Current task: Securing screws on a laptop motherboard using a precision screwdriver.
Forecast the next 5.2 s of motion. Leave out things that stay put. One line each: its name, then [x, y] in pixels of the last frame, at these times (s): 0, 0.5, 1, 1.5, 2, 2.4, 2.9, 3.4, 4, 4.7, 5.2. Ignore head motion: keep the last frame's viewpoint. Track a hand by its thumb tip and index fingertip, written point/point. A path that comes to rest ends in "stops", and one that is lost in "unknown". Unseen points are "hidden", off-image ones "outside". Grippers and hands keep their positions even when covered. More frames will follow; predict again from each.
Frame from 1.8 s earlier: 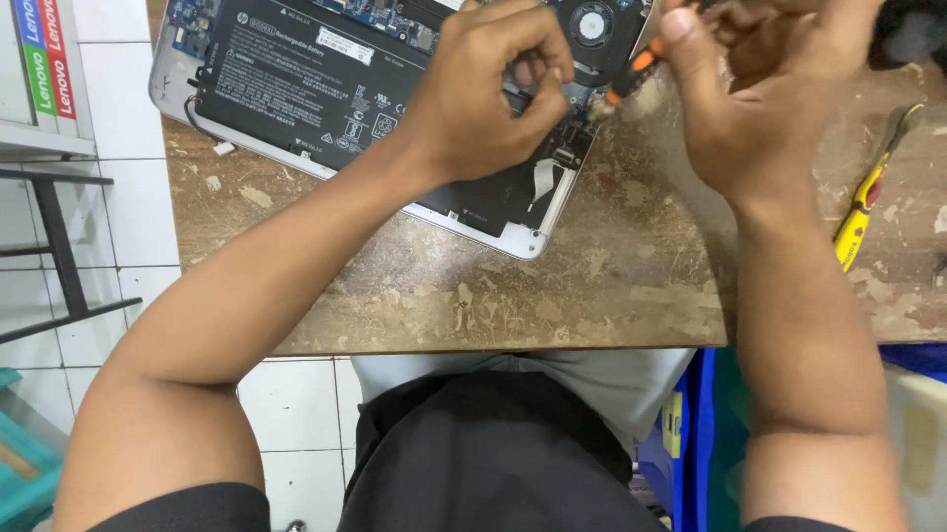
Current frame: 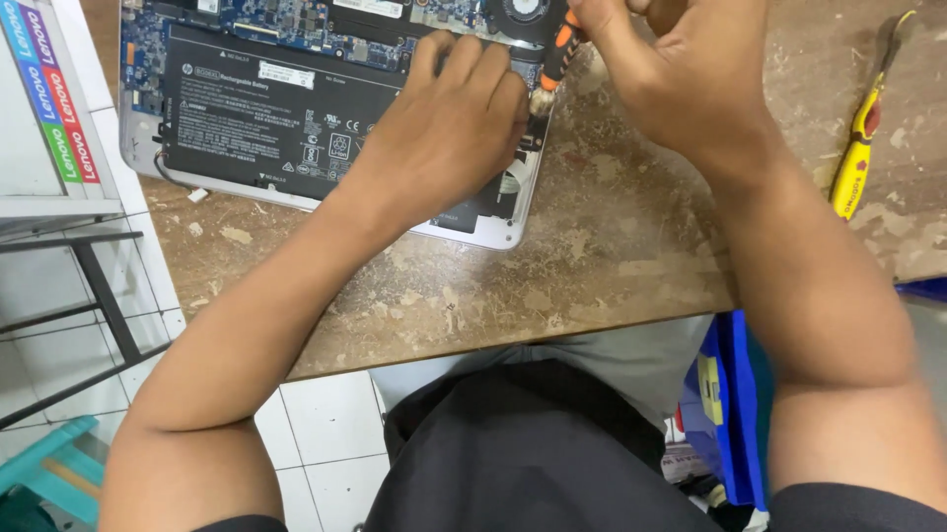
open silver laptop with exposed battery: [343, 83] [343, 83] [343, 83] [343, 83] [343, 78] [368, 53] [371, 34] stops
orange and black precision screwdriver: hidden hidden [572, 7] [553, 29] [563, 59] [534, 69] [531, 64] [532, 63] [534, 80] [526, 80] [524, 92]
left hand: [516, 98]/[498, 105] [524, 86]/[518, 97] [526, 76]/[528, 22] [519, 99]/[541, 46] [433, 238]/[521, 101] [517, 169]/[529, 30] [521, 153]/[542, 60] [521, 159]/[541, 63] [515, 114]/[528, 7] [533, 107]/outside [557, 121]/[544, 48]

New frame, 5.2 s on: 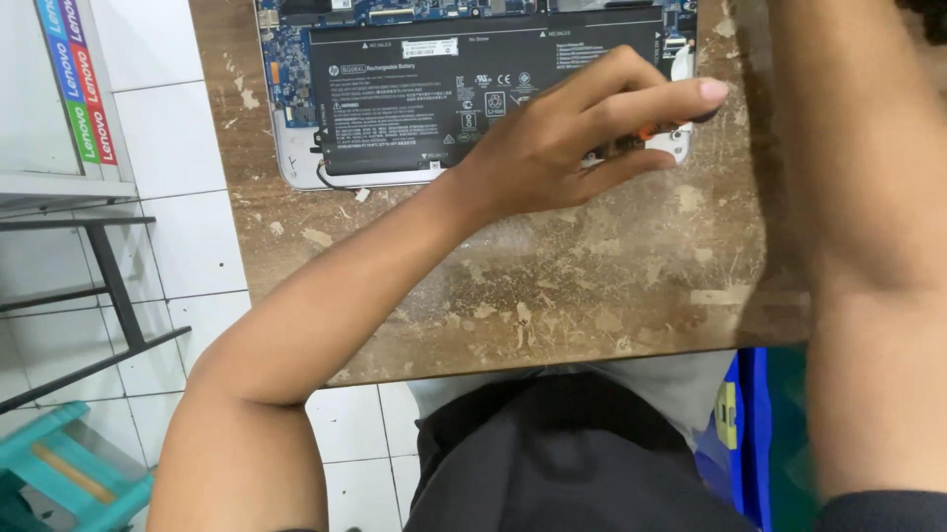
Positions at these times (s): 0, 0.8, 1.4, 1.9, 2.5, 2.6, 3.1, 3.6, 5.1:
orange and black precision screwdriver: [654, 130] [678, 121] [666, 131] [705, 90] [674, 57] [669, 82] [666, 107] [648, 114] [660, 92]
left hand: [670, 158]/[702, 96] [647, 134]/[708, 132] [643, 136]/[708, 136] [670, 129]/[719, 101] [659, 103]/[717, 29] [663, 106]/[706, 47] [664, 122]/[709, 77] [668, 141]/[696, 86] [657, 118]/[687, 69]

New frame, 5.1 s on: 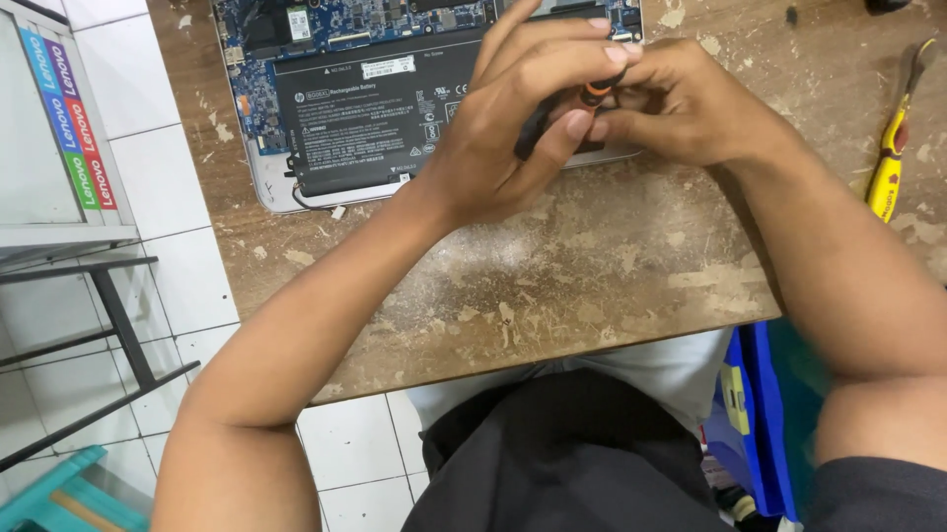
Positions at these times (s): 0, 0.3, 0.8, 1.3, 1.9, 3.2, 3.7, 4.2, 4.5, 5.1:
orange and black precision screwdriver: [596, 92] [593, 100] [592, 98] [603, 98] [604, 112] [622, 113] [613, 98] [620, 107] [610, 82] [607, 102]
left hand: [590, 116]/[609, 69] [607, 117]/[607, 72] [607, 115]/[597, 75] [609, 110]/[619, 71] [623, 126]/[621, 92] [623, 128]/[638, 99] [611, 121]/[628, 81] [648, 123]/[636, 95] [614, 102]/[632, 58] [629, 126]/[627, 70]
right hand: [585, 136]/[564, 103] [572, 155]/[562, 108] [576, 144]/[570, 101] [566, 160]/[563, 113] [596, 148]/[583, 130] [601, 152]/[613, 149] [576, 138]/[560, 116] [576, 130]/[606, 113] [598, 121]/[572, 103] [588, 132]/[574, 111]

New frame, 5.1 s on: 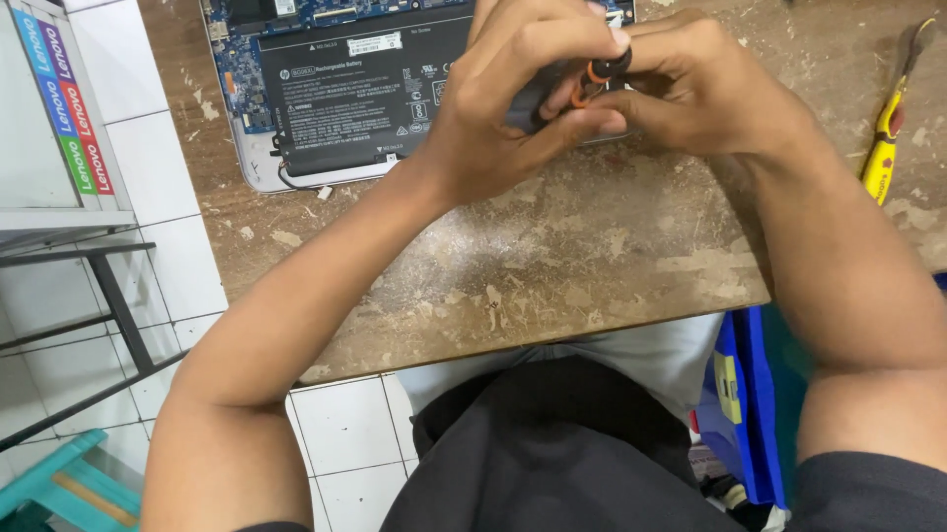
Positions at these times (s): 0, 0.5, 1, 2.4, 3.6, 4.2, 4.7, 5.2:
orange and black precision screwdriver: [595, 80] [597, 76] [584, 81] [580, 86] [575, 79] [586, 78] stops
left hand: [614, 103]/[611, 44] [539, 139]/[581, 17] [545, 135]/[587, 46] [549, 133]/[597, 34] stops
right hand: [577, 113]/[564, 91] [560, 112]/[606, 23] [551, 118]/[566, 29] [565, 118]/[580, 28] [548, 119]/[576, 34] [567, 117]/[622, 24] [562, 126]/[627, 33] [568, 117]/[620, 39]

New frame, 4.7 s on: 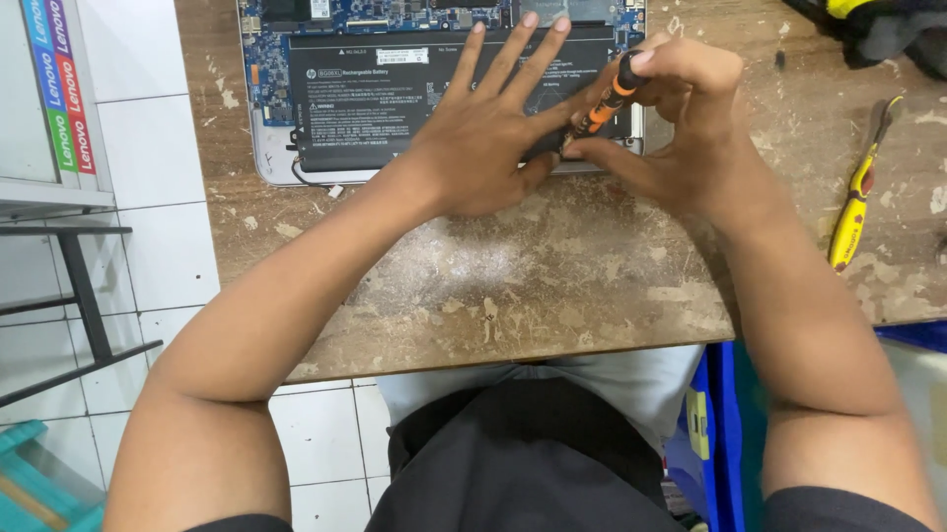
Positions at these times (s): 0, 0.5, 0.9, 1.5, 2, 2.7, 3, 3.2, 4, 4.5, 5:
left hand: [561, 161]/[609, 78] [560, 162]/[611, 78] [561, 161]/[611, 79] [560, 163]/[607, 78] [561, 161]/[610, 79] [560, 158]/[612, 79] [568, 163]/[611, 78] [558, 161]/[608, 80] [558, 160]/[603, 84] [559, 167]/[571, 157] [559, 157]/[566, 141]
right hand: [573, 151]/[644, 74] [578, 144]/[638, 78] [580, 145]/[635, 74] [589, 146]/[628, 91] [584, 148]/[633, 76] [582, 142]/[619, 73] [570, 147]/[615, 80] [588, 150]/[621, 87] [590, 143]/[633, 80] [589, 146]/[632, 83] [594, 143]/[668, 75]

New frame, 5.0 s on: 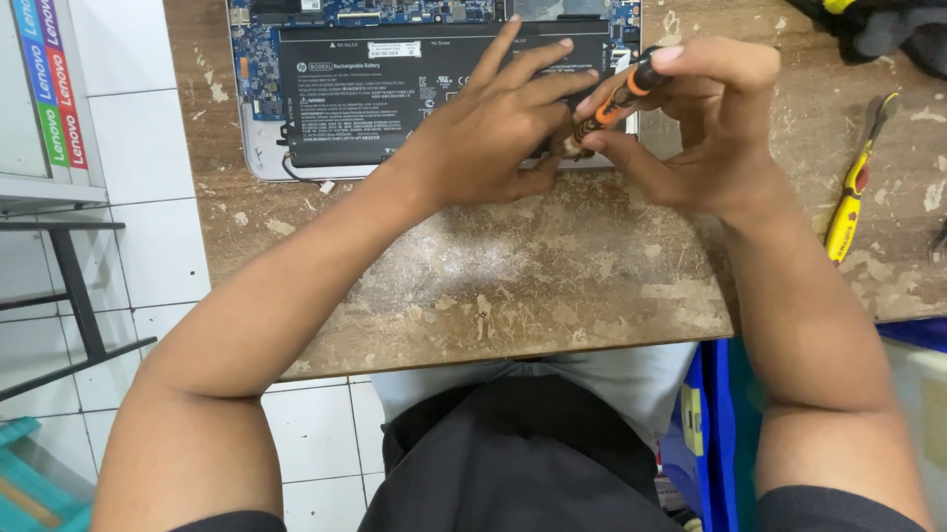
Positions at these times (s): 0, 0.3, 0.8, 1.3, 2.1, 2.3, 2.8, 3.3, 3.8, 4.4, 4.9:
orange and black precision screwdriver: [616, 103] [617, 94] [612, 91] [617, 88] [626, 60] [623, 60] [612, 74] [619, 71] [600, 90] [608, 86] [623, 66]
left hand: [554, 153]/[561, 137] [558, 151]/[575, 119] [554, 140]/[544, 146] [536, 153]/[551, 145] [573, 145]/[555, 147] [574, 154]/[559, 153] [572, 179]/[527, 163] [575, 174]/[543, 157] [570, 188]/[542, 166] [566, 188]/[566, 163] [575, 169]/[574, 151]
right hand: [589, 139]/[663, 69] [590, 132]/[663, 56] [585, 118]/[656, 41] [587, 117]/[679, 29] [592, 77]/outside [588, 81]/outside [577, 103]/outside [579, 99]/outside [561, 123]/[651, 25] [571, 110]/[663, 19] [585, 96]/[692, 6]

